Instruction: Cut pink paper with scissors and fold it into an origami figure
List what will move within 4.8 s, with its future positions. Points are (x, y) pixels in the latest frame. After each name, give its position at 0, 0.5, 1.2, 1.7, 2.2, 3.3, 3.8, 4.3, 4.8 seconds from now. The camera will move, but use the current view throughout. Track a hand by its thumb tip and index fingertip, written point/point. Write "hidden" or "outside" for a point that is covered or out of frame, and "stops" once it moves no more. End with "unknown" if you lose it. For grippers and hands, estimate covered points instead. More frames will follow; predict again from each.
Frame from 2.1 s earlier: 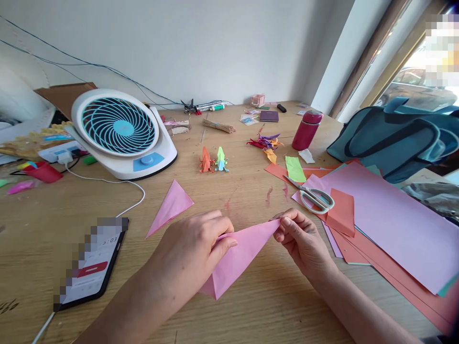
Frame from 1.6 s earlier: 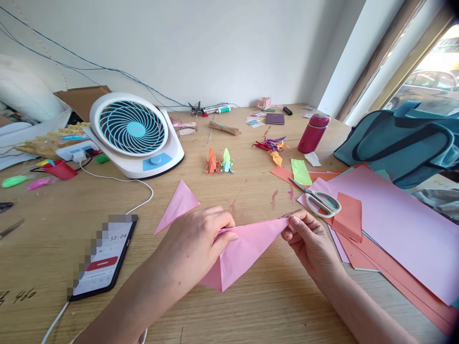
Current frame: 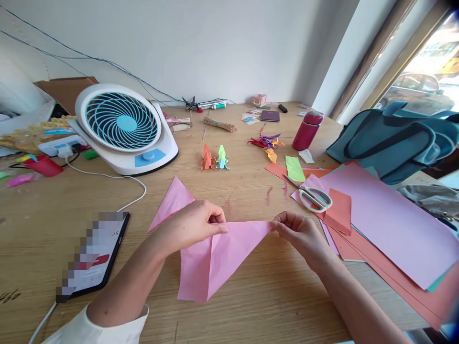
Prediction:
left hand: (229, 230)/(220, 235) (228, 231)/(225, 234) (230, 230)/(225, 232) (230, 228)/(234, 224) (235, 235)/(243, 245) (227, 261)/(237, 254) (229, 249)/(244, 247) (212, 249)/(212, 255) (231, 271)/(229, 236)
right hand: (270, 222)/(274, 231) (273, 231)/(277, 236) (276, 228)/(279, 232) (278, 229)/(278, 230) (274, 229)/(266, 237) (278, 236)/(268, 236) (273, 234)/(248, 230) (268, 238)/(243, 228) (267, 237)/(243, 228)

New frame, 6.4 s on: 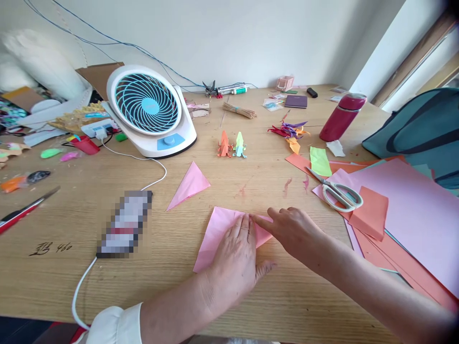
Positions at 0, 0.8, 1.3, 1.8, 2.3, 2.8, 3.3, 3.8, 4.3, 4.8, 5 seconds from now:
left hand: (272, 263)/(253, 224) (257, 249)/(252, 224) (260, 251)/(253, 225) (248, 239)/(255, 226) (254, 241)/(257, 227) (253, 242)/(256, 225) (255, 244)/(257, 224) (262, 255)/(255, 224) stops
right hand: (282, 230)/(256, 218) (282, 233)/(253, 216) (282, 234)/(253, 216) (282, 221)/(257, 213) (302, 223)/(286, 219) (303, 237)/(281, 220) (305, 241)/(283, 224) (300, 243)/(282, 224) (301, 245)/(278, 230) (289, 250)/(274, 227) (291, 254)/(272, 235)

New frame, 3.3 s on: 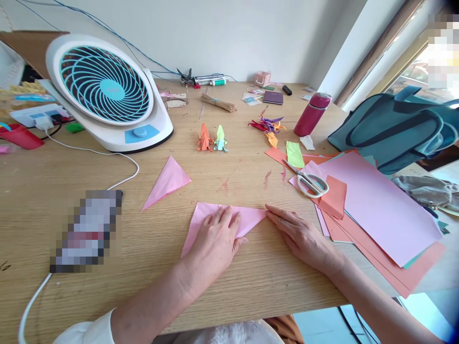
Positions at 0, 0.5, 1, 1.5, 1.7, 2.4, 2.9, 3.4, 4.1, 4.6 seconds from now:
left hand: (238, 236)/(240, 216) (246, 245)/(238, 216) (248, 244)/(238, 217) (245, 242)/(242, 218) (246, 243)/(242, 217) (253, 247)/(243, 217) (252, 249)/(244, 217) (251, 253)/(243, 218) stops
right hand: (283, 227)/(264, 213) (280, 229)/(264, 214) (280, 231)/(260, 219) (270, 237)/(256, 217) (271, 241)/(254, 225) (264, 236)/(253, 215) (262, 235)/(249, 216) (263, 251)/(249, 227) (258, 242)/(259, 214) (249, 247)/(244, 215)

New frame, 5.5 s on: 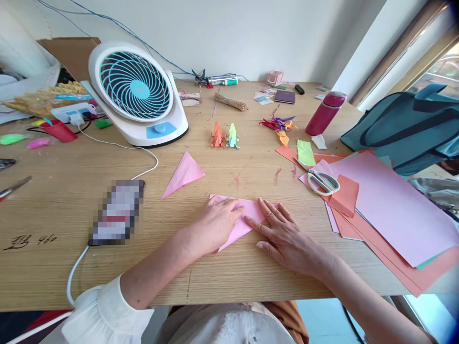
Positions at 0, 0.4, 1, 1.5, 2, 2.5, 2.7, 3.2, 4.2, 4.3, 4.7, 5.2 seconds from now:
pink folded paper sheet: (232, 218) (232, 218) (233, 220) (231, 220) (232, 219) (233, 219) (232, 220) (233, 216) (243, 181) (245, 181) (236, 207) (237, 189)
left hand: (219, 242)/(244, 216) (224, 240)/(244, 215) (229, 227)/(244, 214) (235, 219)/(246, 215) (234, 219)/(244, 214) (233, 217)/(244, 213) (236, 220)/(245, 211) (241, 231)/(244, 210) (226, 199)/(203, 169) (223, 196)/(213, 177) (234, 206)/(238, 202) (214, 188)/(220, 193)
right hand: (258, 243)/(246, 217) (249, 250)/(245, 215) (245, 279)/(239, 230) (246, 271)/(243, 226) (235, 310)/(226, 250) outside/(200, 292) (236, 287)/(227, 245) (261, 237)/(251, 229) (277, 193)/(282, 205) (276, 194)/(279, 205) (248, 216)/(251, 220) (253, 210)/(251, 222)

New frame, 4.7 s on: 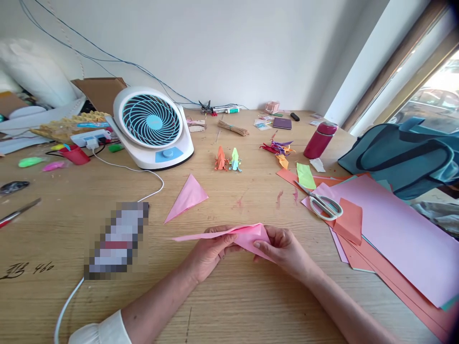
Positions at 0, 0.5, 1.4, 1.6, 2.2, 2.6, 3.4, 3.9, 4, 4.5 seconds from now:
pink folded paper sheet: (240, 234) (242, 215) (256, 230) (255, 229) (259, 228) (257, 229) (253, 236) (256, 230) (255, 230) (256, 233)
left hand: (238, 234)/(242, 228) (219, 214)/(225, 218) (233, 226)/(235, 241) (232, 225)/(235, 240) (228, 221)/(236, 235) (226, 219)/(235, 232) (235, 230)/(227, 239) (224, 219)/(221, 234) (224, 219)/(220, 235) (225, 219)/(222, 230)
right hand: (253, 244)/(256, 248) (257, 238)/(256, 250) (267, 226)/(263, 234) (269, 225)/(264, 237) (272, 222)/(264, 223) (273, 222)/(268, 228) (267, 229)/(264, 233) (272, 224)/(265, 223) stops

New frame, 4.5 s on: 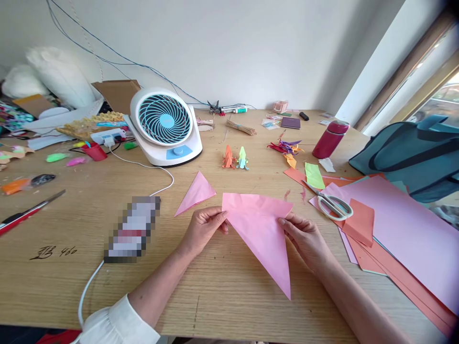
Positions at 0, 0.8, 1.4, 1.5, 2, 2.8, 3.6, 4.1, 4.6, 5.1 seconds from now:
pink folded paper sheet: (263, 228) (265, 229) (267, 253) (267, 253) (269, 253) (263, 267) (265, 270) (265, 272) (263, 268) (264, 264)
left hand: (233, 213)/(230, 224) (236, 223)/(230, 225) (245, 271)/(260, 246) (246, 284)/(261, 246) (267, 256)/(272, 237) (271, 252)/(283, 229) (279, 263)/(282, 236) (274, 291)/(280, 247) (271, 322)/(286, 274) (269, 314)/(282, 286)
right hand: (280, 221)/(274, 218) (286, 220)/(283, 220) (296, 260)/(272, 243) (297, 268)/(273, 245) (297, 276)/(274, 245) (284, 215)/(282, 216) (271, 211)/(263, 211) (268, 212)/(261, 212) (267, 214)/(260, 212) (270, 216)/(261, 211)

